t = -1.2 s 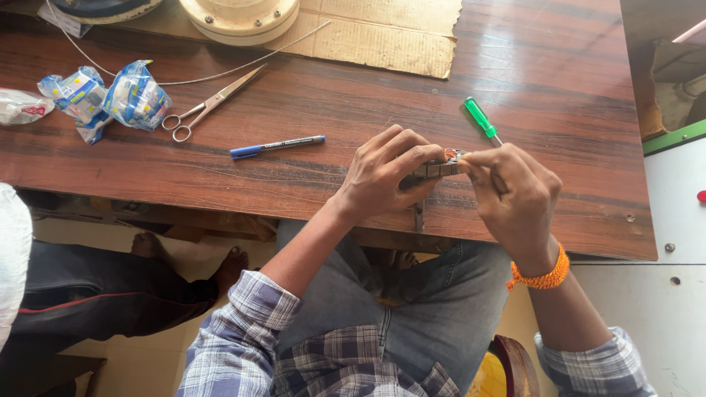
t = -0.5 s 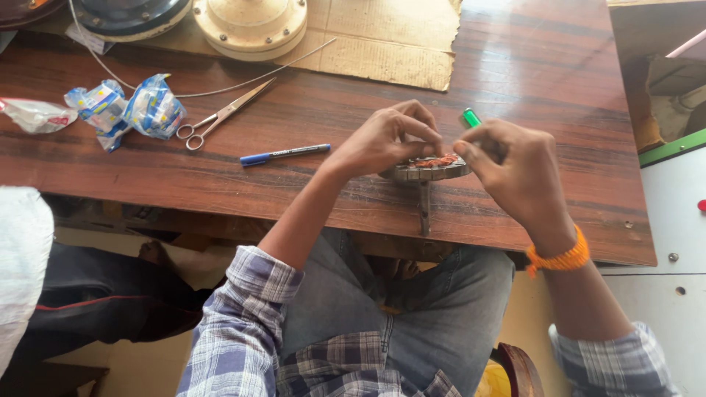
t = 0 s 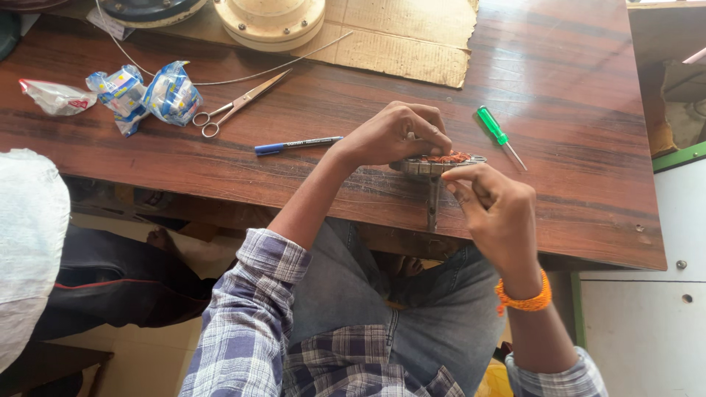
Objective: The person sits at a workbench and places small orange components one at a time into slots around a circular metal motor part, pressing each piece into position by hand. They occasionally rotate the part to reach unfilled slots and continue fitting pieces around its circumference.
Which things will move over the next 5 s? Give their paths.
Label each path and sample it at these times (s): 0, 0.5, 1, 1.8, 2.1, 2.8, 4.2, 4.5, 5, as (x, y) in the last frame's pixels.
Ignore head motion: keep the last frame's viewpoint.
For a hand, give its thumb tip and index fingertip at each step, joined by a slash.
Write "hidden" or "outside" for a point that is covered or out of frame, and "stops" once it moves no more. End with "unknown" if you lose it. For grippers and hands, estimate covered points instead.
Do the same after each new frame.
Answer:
left hand: (437, 153)/(454, 148) (452, 188)/(464, 146) (442, 184)/(453, 156) (444, 184)/(453, 156) (445, 185)/(453, 155) (457, 137)/(446, 120) (447, 179)/(454, 150) stops
right hand: (454, 185)/(448, 176) (442, 211)/(436, 204) (509, 216)/(505, 210) (496, 121)/(494, 117) (484, 114)/(492, 112) (457, 109)/(464, 104) (477, 192)/(473, 189) (495, 189)/(500, 189) (483, 169)/(491, 171)

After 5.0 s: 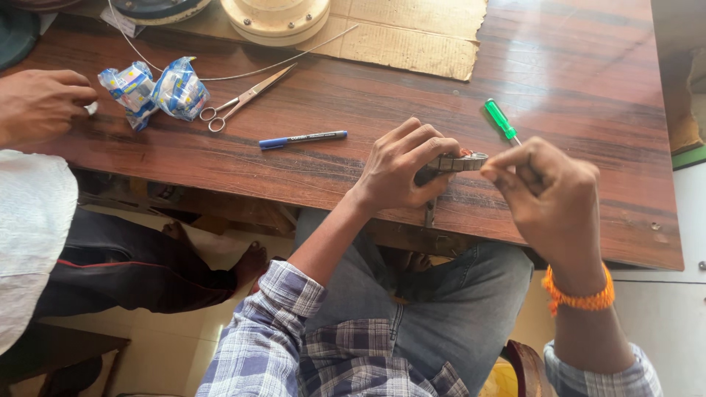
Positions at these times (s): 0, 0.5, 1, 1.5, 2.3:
left hand: (448, 174)/(458, 147) (456, 174)/(455, 144) (455, 140)/(464, 138) (441, 144)/(456, 140) (443, 143)/(455, 140)
right hand: (489, 164)/(497, 167) (481, 110)/(490, 110) (473, 123)/(481, 120) (480, 154)/(487, 148) (466, 180)/(464, 173)

